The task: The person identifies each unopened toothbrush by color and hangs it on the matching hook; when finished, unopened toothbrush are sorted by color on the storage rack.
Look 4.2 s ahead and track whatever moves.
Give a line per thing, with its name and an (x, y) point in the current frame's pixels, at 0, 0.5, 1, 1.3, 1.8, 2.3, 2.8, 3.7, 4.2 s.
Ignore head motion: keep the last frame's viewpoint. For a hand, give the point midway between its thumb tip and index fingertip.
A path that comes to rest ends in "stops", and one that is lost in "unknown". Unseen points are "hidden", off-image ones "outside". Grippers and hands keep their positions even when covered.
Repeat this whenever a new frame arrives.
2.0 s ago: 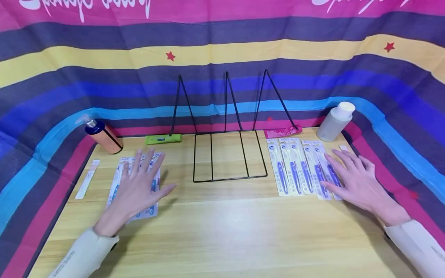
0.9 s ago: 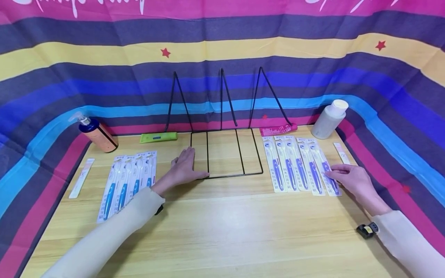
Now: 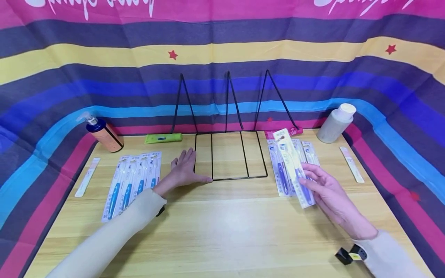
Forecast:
packaged purple toothbrush: (294, 168) (270, 142) (248, 146) (240, 142) (234, 123) (230, 102) stops
packaged purple toothbrush: (311, 156) (311, 156) (311, 156) (311, 156) (311, 156) (311, 156) (311, 156) (311, 156) (313, 171)
right hand: (303, 174) (277, 155) (256, 157) (249, 152) (237, 133) (232, 110) (240, 109) (320, 152) (323, 175)

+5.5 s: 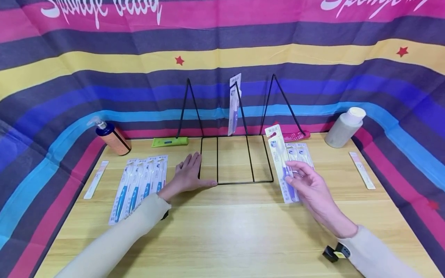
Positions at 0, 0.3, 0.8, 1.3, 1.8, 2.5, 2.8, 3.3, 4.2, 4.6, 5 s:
packaged purple toothbrush: (282, 164) (270, 150) (245, 140) (237, 116) (237, 109) (236, 85) stops
packaged purple toothbrush: (306, 156) (306, 156) (306, 156) (306, 156) (306, 156) (306, 156) (306, 156) (313, 174) (289, 169) (266, 148) (253, 144)
right hand: (287, 172) (275, 164) (252, 154) (240, 130) (247, 125) (303, 145) (315, 162) (317, 175) (295, 171) (275, 158) (260, 155)

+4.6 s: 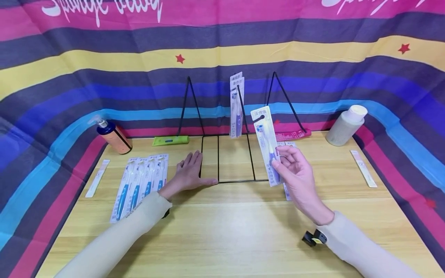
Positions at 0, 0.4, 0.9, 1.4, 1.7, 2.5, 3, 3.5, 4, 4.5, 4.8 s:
packaged purple toothbrush: (266, 146) (253, 143) (241, 126) (238, 113) stops
packaged purple toothbrush: (292, 144) (292, 144) (292, 144) (292, 144) (294, 154) (298, 170) (304, 171) (302, 168) (274, 156) (259, 149) (251, 149)
right hand: (276, 156) (261, 153) (246, 139) (245, 128) (263, 130) (304, 168) (309, 173) (307, 169) (281, 165) (265, 162) (258, 161)

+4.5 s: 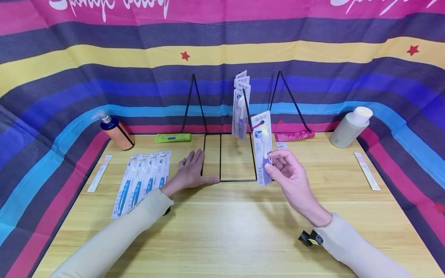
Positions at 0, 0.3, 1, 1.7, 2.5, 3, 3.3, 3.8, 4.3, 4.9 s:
packaged purple toothbrush: (263, 148) (254, 148) (244, 120) (244, 93) stops
packaged purple toothbrush: (282, 147) (282, 147) (282, 147) (282, 147) (291, 175) (287, 173) (271, 163) (263, 151) (248, 146) (242, 123)
right hand: (269, 162) (261, 161) (251, 132) (282, 140) (293, 178) (288, 178) (278, 175) (267, 166) (253, 161) (248, 140)

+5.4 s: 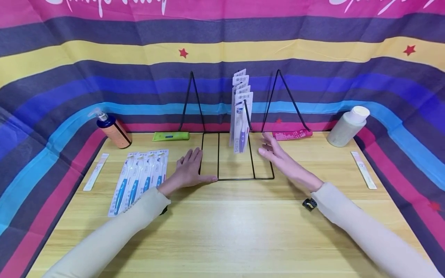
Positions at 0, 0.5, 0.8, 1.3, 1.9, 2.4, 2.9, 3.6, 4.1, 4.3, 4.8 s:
packaged blue toothbrush: (123, 185) (123, 185) (123, 185) (123, 185) (123, 185) (118, 182) (135, 159) (167, 162) (182, 156) (183, 151) (189, 122)
right hand: (262, 142) (267, 164) unknown

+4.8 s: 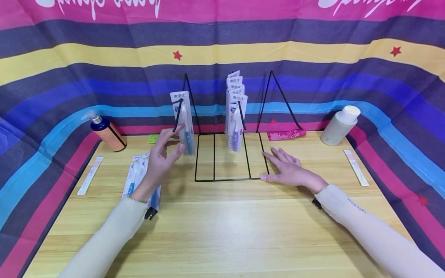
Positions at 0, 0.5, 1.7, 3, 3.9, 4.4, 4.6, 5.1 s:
packaged blue toothbrush: (184, 124) (187, 107) (189, 103) stops
packaged blue toothbrush: (131, 182) (131, 182) (131, 182) (125, 189) (149, 163) (170, 162) (177, 159) (190, 137)
left hand: (179, 135) (183, 117) (136, 157) (119, 185) (141, 174) (164, 177) (170, 173) (178, 149)

